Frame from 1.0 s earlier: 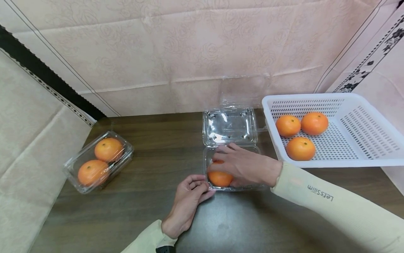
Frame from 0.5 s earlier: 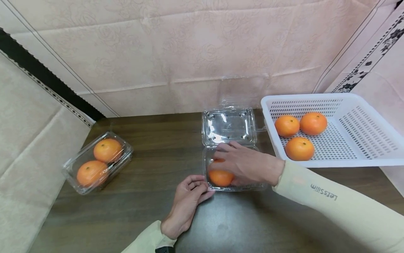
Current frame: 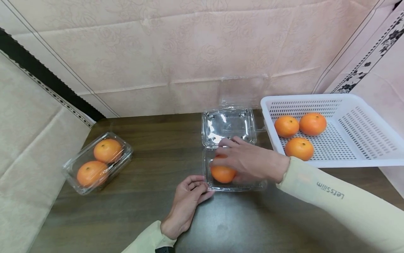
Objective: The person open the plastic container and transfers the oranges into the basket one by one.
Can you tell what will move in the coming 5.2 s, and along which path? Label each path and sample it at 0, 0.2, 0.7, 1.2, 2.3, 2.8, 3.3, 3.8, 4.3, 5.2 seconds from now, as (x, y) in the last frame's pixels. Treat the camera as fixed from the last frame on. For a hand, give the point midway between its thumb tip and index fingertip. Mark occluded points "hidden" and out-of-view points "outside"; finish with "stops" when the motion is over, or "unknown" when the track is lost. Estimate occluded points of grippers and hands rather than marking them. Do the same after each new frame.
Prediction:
orange: (223, 171) (224, 169) (226, 167) (227, 165) (234, 156) (233, 156) (236, 154) (237, 152) (240, 150) (247, 145)
right hand: (221, 173) (222, 173) (224, 172) (222, 170) (228, 160) (227, 160) (229, 158) (232, 157) (235, 154) (240, 148)

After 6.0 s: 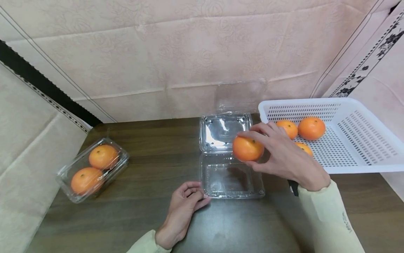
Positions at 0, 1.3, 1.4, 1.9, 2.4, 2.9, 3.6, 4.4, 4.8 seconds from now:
orange: (248, 148) (256, 145) (257, 145) (260, 144) (264, 142) (268, 140) (272, 138) (280, 136) (283, 135)
right hand: (243, 151) (250, 147) (251, 148) (254, 145) (258, 143) (262, 142) (267, 140) (274, 138) (276, 138)

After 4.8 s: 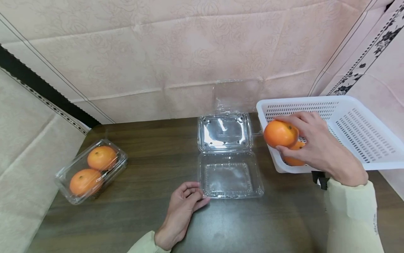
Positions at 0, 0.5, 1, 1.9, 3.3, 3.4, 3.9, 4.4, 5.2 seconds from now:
orange: (281, 134) (284, 133) (288, 132) (295, 131) (307, 132) (308, 132) (313, 131) (316, 132) (321, 133)
right hand: (274, 137) (278, 135) (283, 135) (290, 133) (301, 132) (301, 132) (307, 132) (309, 132) (315, 132)

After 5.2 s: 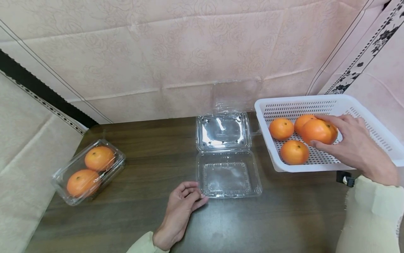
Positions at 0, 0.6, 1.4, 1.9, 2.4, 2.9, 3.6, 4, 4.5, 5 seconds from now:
orange: (319, 132) (323, 133) (326, 135) (329, 137) (329, 139) (327, 142) (325, 145) (324, 146) stops
right hand: (313, 132) (315, 131) (320, 132) (323, 134) (324, 137) (322, 139) (319, 143) stops

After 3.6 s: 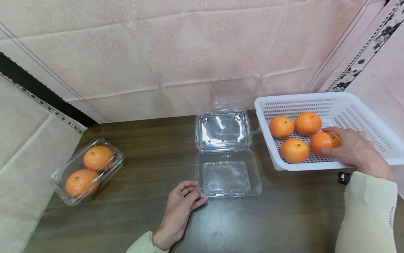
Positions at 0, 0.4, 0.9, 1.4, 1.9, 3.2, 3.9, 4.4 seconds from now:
open clear plastic container: (225, 152) (225, 152) (225, 152) (225, 152) (225, 152) (225, 152) (219, 149) (217, 146)
left hand: (199, 188) (199, 188) (199, 188) (199, 188) (199, 188) (197, 188) (192, 183) (189, 181)
right hand: (319, 142) (321, 143) (320, 144) (319, 144) (319, 144) (321, 140) (304, 126) (270, 131)

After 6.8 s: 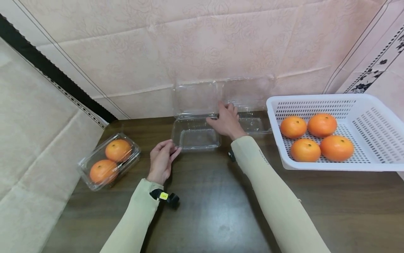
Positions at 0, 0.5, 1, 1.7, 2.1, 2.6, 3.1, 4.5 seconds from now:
closed clear container with two oranges: (109, 162) (109, 162) (109, 162) (109, 162) (109, 162) (109, 160) (113, 161) (196, 175)
left hand: (172, 141) (176, 135) (176, 133) (166, 142) (134, 149) (92, 165) (99, 168) (177, 181)
right hand: (211, 108) (209, 106) (210, 104) (209, 116) (174, 134) (141, 146) (138, 153) (218, 180)

